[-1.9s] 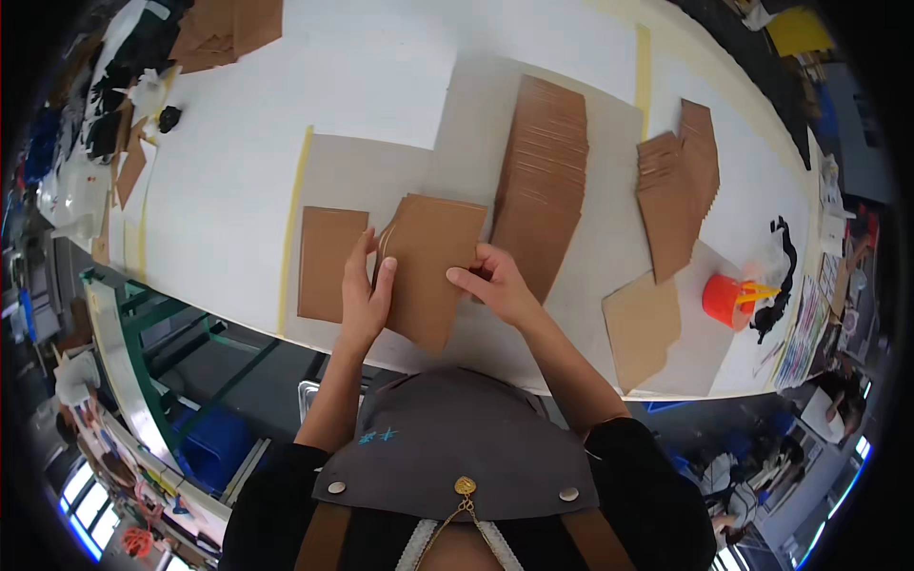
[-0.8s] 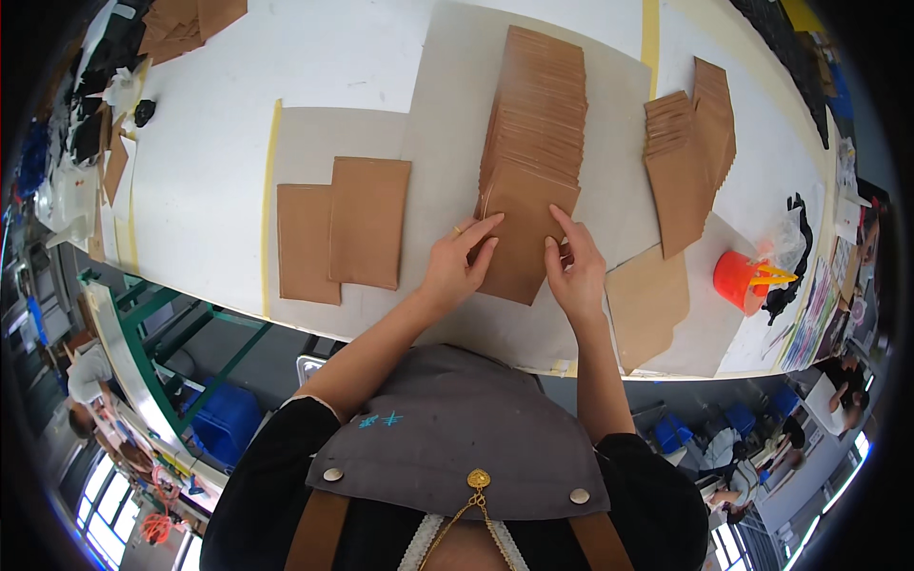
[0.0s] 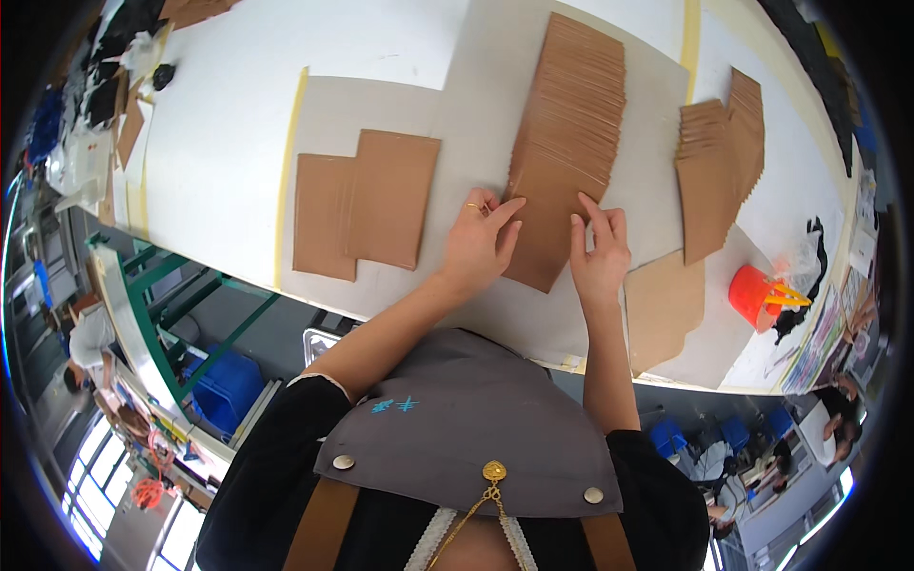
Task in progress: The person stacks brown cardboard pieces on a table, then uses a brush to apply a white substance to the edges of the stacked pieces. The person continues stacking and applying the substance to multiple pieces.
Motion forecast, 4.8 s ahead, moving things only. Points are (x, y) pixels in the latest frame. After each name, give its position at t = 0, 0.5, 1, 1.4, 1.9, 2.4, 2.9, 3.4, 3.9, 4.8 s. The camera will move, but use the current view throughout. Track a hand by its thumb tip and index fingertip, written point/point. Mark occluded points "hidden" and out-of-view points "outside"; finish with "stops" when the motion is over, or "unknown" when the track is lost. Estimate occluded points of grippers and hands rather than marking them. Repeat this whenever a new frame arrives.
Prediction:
brown cardboard piece: (391, 197) (388, 189) (540, 242) (545, 233) (535, 233) (535, 233) hidden hidden hidden hidden
brown cardboard piece: (324, 216) (324, 216) (324, 216) (324, 216) (324, 216) (332, 221) (522, 258) (541, 238) stops
stack of brown cardboard pieces: (707, 181) (707, 181) (707, 181) (707, 181) (707, 181) (707, 181) (707, 181) (707, 181) (707, 181) (689, 177)
left hand: (505, 222)/(511, 199) (380, 194)/(341, 152) (513, 230)/(522, 201) (520, 218)/(528, 197) (442, 206)/(439, 177) (336, 218)/(326, 201) (497, 237)/(505, 194) (511, 212)/(524, 195) (507, 216)/(519, 199) (506, 220)/(512, 188)
right hand: (573, 217)/(575, 197) (401, 192)/(419, 183) (569, 238)/(596, 205) (574, 227)/(589, 200) (556, 222)/(562, 201) (364, 223)/(389, 178) (569, 261)/(593, 236) (574, 235)/(581, 208) (567, 233)/(575, 206) (693, 176)/(725, 169)

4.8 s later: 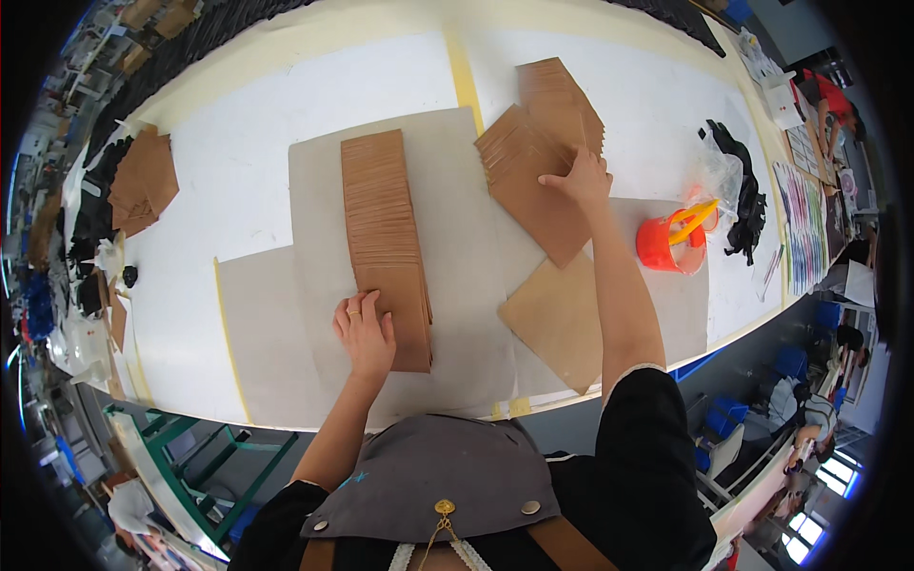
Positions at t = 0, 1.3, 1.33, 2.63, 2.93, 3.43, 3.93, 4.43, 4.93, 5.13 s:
stack of brown cardboard pieces: (538, 190) (289, 371) stops
brown cardboard piece: hidden (279, 359) (279, 359) (388, 322) (389, 322) (372, 319) (372, 319) hidden hidden hidden
brown cardboard piece: hidden hidden hidden (292, 360) (292, 360) (292, 360) (320, 349) (403, 329) (408, 324) (410, 325)
left hand: (385, 316)/(374, 291) (289, 378)/(261, 363) (291, 378)/(260, 362) (389, 332)/(384, 311) (387, 332)/(386, 312) (329, 350)/(309, 333) (304, 362)/(266, 345) (389, 353)/(379, 325) (390, 345)/(384, 323) (394, 346)/(387, 323)
right hand: (543, 186)/(573, 156) (318, 331)/(332, 321) (320, 328)/(335, 320) (434, 305)/(429, 277) (435, 307)/(429, 280) (353, 330)/(356, 322) (335, 353)/(340, 343) (434, 324)/(438, 282) (435, 320)/(435, 286) (435, 316)/(434, 284)

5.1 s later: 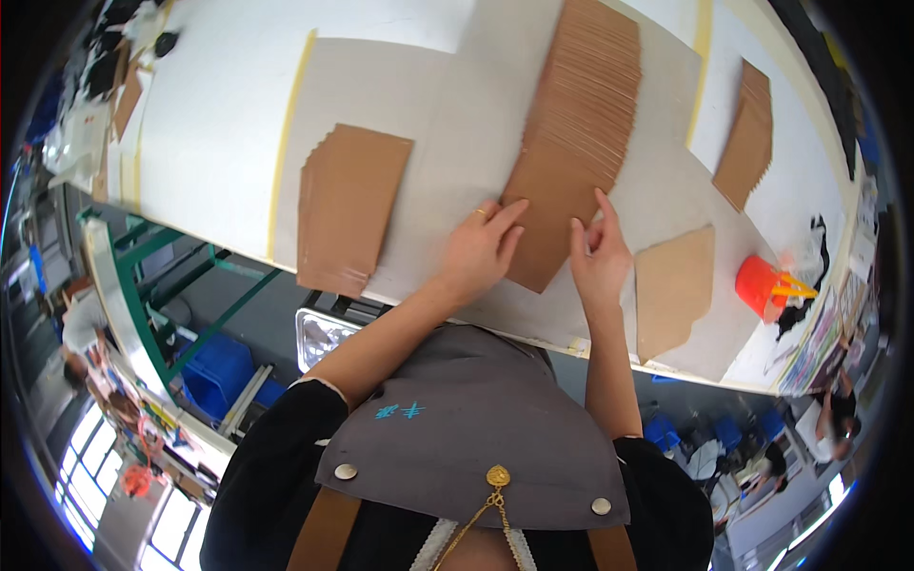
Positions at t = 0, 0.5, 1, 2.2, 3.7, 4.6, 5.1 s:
brown cardboard piece: (361, 197) (359, 191) (492, 229) (543, 228) hidden hidden hidden
brown cardboard piece: hidden hidden (352, 204) (352, 204) (544, 230) (540, 235) hidden
brown cardboard piece: hidden hidden hidden hidden (347, 212) (340, 207) (478, 241)
left hand: (515, 231)/(521, 202) (337, 201)/(314, 183) (459, 238)/(458, 202) (514, 225)/(517, 197) (502, 224)/(517, 206) (335, 216)/(304, 196) (438, 242)/(423, 190)
right hand: (578, 222)/(598, 191) (385, 198)/(399, 197) (521, 247)/(533, 243) (571, 224)/(584, 199) (568, 239)/(585, 208) (368, 202)/(388, 200) (510, 256)/(520, 230)

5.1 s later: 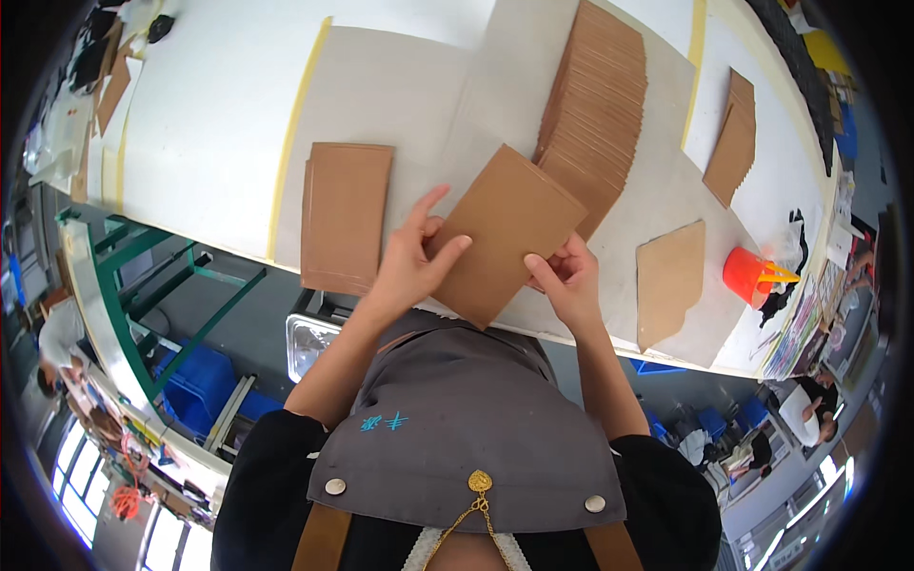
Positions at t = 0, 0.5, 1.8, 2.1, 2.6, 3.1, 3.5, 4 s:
brown cardboard piece: (503, 236) (555, 228) (555, 229) hidden hidden hidden hidden hidden
brown cardboard piece: (348, 211) (348, 211) (415, 196) (516, 243) (558, 231) stops
brown cardboard piece: hidden hidden (345, 216) (345, 216) (345, 216) (345, 216) (345, 216) (397, 179)
left hand: (456, 238)/(439, 186) (509, 236)/(522, 211) (346, 217)/(309, 195) (470, 239)/(455, 185) (514, 218)/(529, 201) (521, 225)/(529, 203) (433, 217)/(420, 187) (336, 213)/(301, 190)
right hand: (528, 250)/(535, 226) (571, 242)/(592, 209) (432, 207)/(439, 201) (540, 256)/(550, 236) (563, 252)/(578, 222) (564, 248)/(576, 221) (471, 218)/(472, 194) (413, 193)/(423, 185)

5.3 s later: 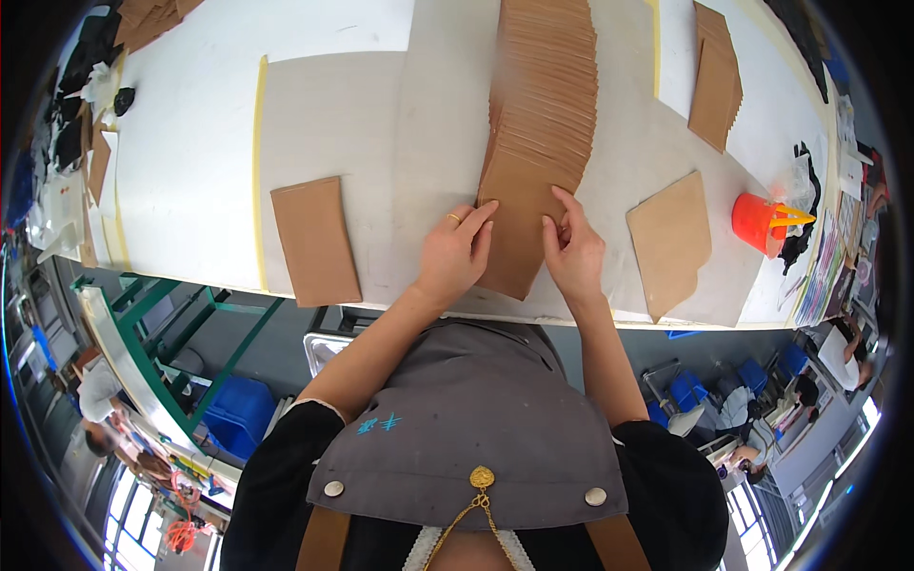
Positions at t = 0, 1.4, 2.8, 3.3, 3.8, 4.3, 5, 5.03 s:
stack of brown cardboard pieces: (715, 79) (715, 79) (715, 79) (685, 63) (674, 57) outside (291, 215) (295, 212)
brown cardboard piece: (316, 241) (381, 239) (513, 235) stops
left hand: (484, 225)/(494, 206) (351, 238)/(320, 203) (482, 229)/(498, 200) (644, 212)/(652, 187) (440, 213)/(447, 190) (495, 172)/(468, 93) (277, 232)/(266, 215) (279, 229)/(262, 216)
right hand: (548, 221)/(556, 190) (397, 241)/(409, 213) (565, 218)/(590, 186) (690, 70)/(726, 79) (680, 60)/(701, 66) (708, 58)/(704, 26) (318, 233)/(324, 213) (333, 236)/(346, 218)

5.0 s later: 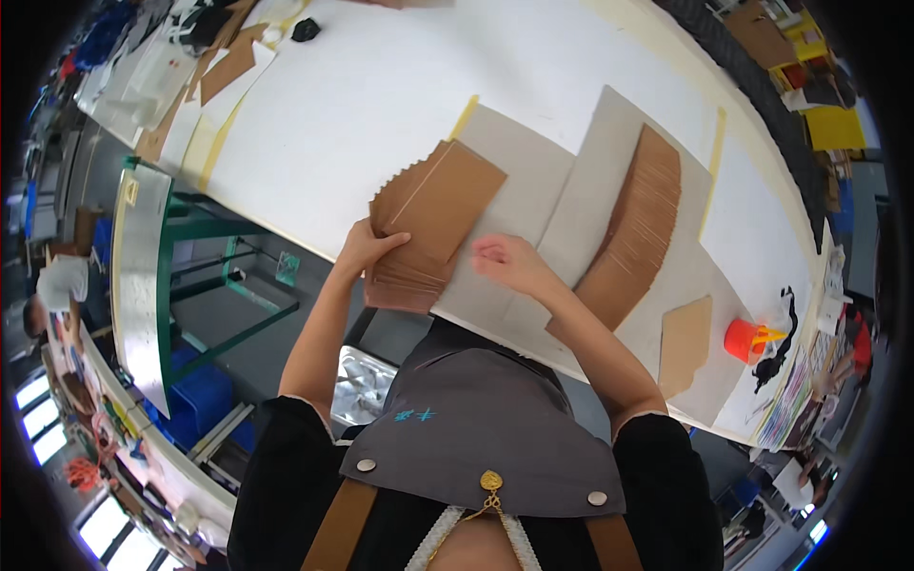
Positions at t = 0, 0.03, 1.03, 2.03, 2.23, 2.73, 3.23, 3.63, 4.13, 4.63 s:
brown cardboard piece: (456, 197) (451, 197) (616, 304) (615, 305) (603, 300) (603, 300) hidden hidden hidden hidden
brown cardboard piece: hidden hidden (448, 202) (448, 202) (448, 202) (444, 193) (573, 311) (596, 313) stops
left hand: (412, 236)/(392, 218) (409, 235)/(383, 216) (568, 309)/(579, 271) (574, 310)/(582, 290) (549, 295)/(553, 269) (431, 255)/(412, 236) (545, 304)/(540, 254) (569, 305)/(582, 282) (569, 305)/(577, 290) (585, 299)/(595, 277)
right hand: (468, 253)/(471, 240) (472, 261)/(476, 253) (608, 323)/(640, 296) (616, 300)/(621, 288) (561, 259)/(558, 249) (482, 182)/(491, 186) (599, 305)/(598, 295) (605, 322)/(619, 303) (606, 320)/(616, 303) (621, 311)/(627, 301)

